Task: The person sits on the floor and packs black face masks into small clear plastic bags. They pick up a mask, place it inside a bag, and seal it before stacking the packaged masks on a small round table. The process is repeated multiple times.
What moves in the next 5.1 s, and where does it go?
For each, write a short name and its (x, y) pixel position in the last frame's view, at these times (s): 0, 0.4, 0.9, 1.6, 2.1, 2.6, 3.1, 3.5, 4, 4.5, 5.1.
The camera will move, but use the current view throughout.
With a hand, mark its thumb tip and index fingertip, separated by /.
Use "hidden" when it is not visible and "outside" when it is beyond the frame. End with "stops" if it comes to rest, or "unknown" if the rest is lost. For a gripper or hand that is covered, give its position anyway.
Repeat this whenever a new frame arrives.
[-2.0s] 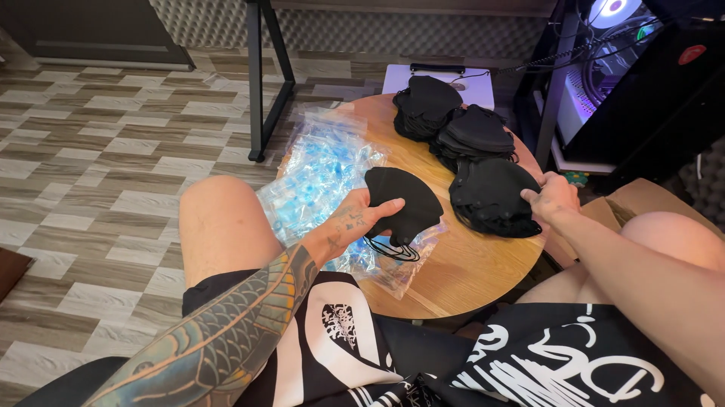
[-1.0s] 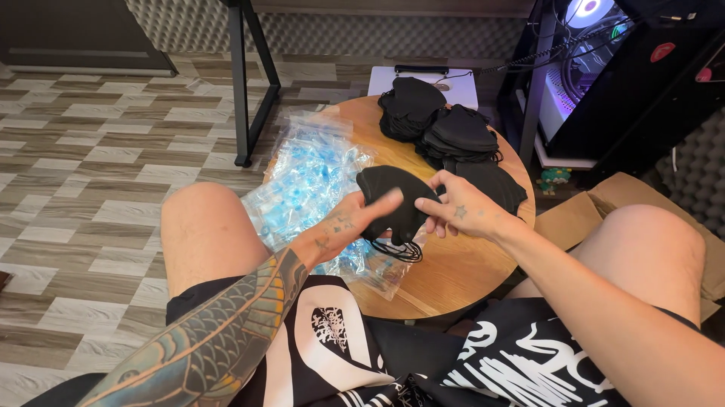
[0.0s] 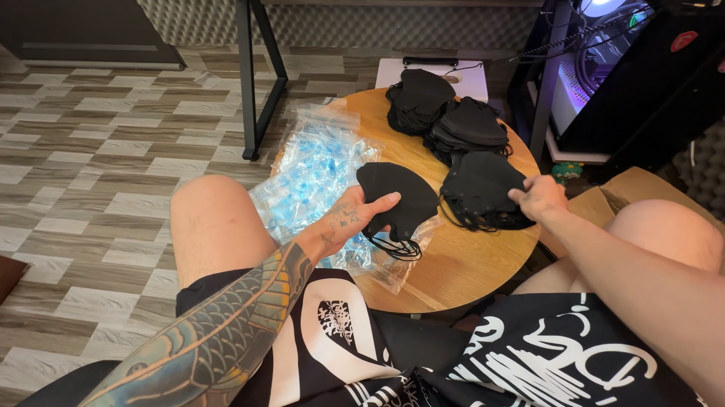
black face mask: (485, 184) (481, 146) (402, 199) hidden hidden hidden hidden hidden hidden hidden hidden
black face mask: hidden hidden hidden (483, 184) (487, 181) (415, 197) hidden hidden hidden hidden hidden
black face mask: hidden hidden hidden hidden hidden hidden hidden (488, 186) (485, 183) (447, 160) hidden
left hand: (410, 195)/(408, 199) (404, 182)/(399, 194) (412, 189)/(402, 192) (409, 188)/(405, 186) (395, 183)/(389, 187) (394, 164)/(383, 183) (407, 187)/(397, 193) (406, 188)/(399, 189) (407, 186)/(401, 187) (401, 173)/(389, 191) (415, 187)/(405, 192)
right hand: (511, 195)/(519, 193) (519, 156)/(511, 149) (445, 193)/(452, 193) (486, 197)/(512, 188) (505, 176)/(510, 171) (438, 191)/(440, 185) (462, 185)/(472, 186) (499, 201)/(520, 195) (513, 192)/(521, 183) (475, 160)/(472, 154) (491, 188)/(505, 183)

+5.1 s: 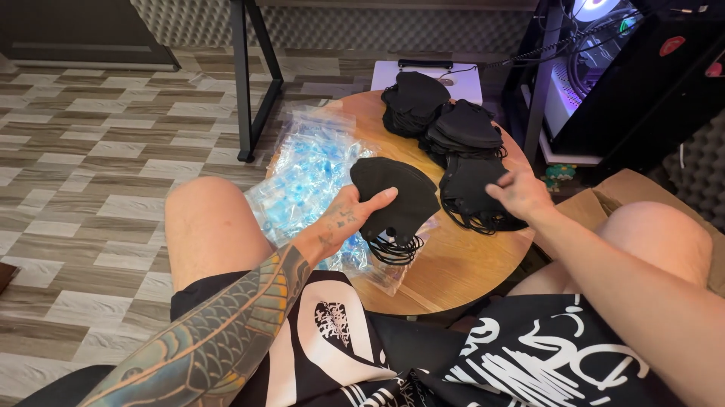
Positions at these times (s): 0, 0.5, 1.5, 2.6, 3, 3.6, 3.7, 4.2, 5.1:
black face mask: (476, 187) (482, 188) (475, 140) hidden hidden hidden hidden hidden hidden
black face mask: hidden hidden hidden (486, 188) (484, 187) (400, 196) (398, 197) hidden hidden
black face mask: hidden hidden hidden hidden hidden hidden hidden (486, 190) (484, 158)
left hand: (411, 188)/(401, 193) (410, 189)/(400, 192) (396, 176)/(383, 186) (409, 182)/(395, 193) (402, 182)/(389, 192) (385, 157)/(382, 183) (393, 173)/(378, 189) (408, 182)/(399, 196) (402, 181)/(386, 189)
right hand: (485, 188)/(499, 184) (489, 208)/(507, 201) (510, 142)/(507, 138) (491, 208)/(518, 200) (506, 196)/(512, 189) (431, 198)/(437, 191) (424, 199)/(434, 193) (497, 209)/(518, 193) (507, 153)/(508, 148)

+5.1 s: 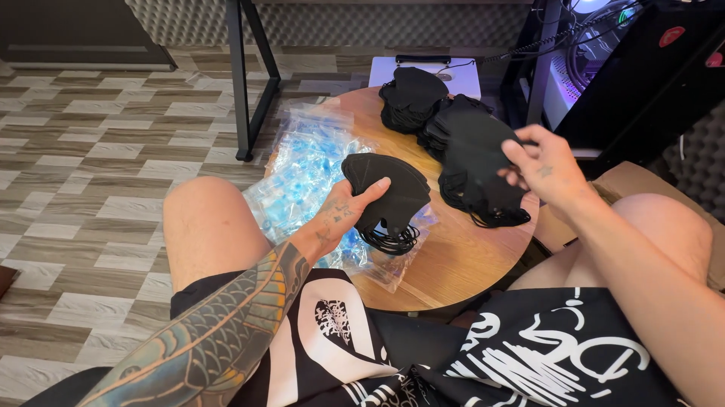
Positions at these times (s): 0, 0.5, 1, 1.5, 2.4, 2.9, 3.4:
stack of black face masks: (387, 193) (395, 202) (394, 194) (390, 197) (388, 200) (409, 181) (418, 182)
black face mask: (480, 153) (397, 196) hidden hidden hidden hidden hidden
black face mask: hidden hidden (484, 184) (480, 186) (392, 192) hidden hidden
left hand: (398, 177)/(382, 186) (407, 177)/(388, 188) (404, 185)/(392, 189) (392, 188)/(380, 194) (366, 134)/(374, 171) (412, 172)/(389, 174) (404, 158)/(365, 163)
right hand: (503, 147)/(504, 143) (423, 185)/(435, 195) (501, 191)/(520, 176) (505, 192)/(518, 186) (417, 191)/(424, 186) (423, 181)/(435, 190) (423, 171)/(435, 172)

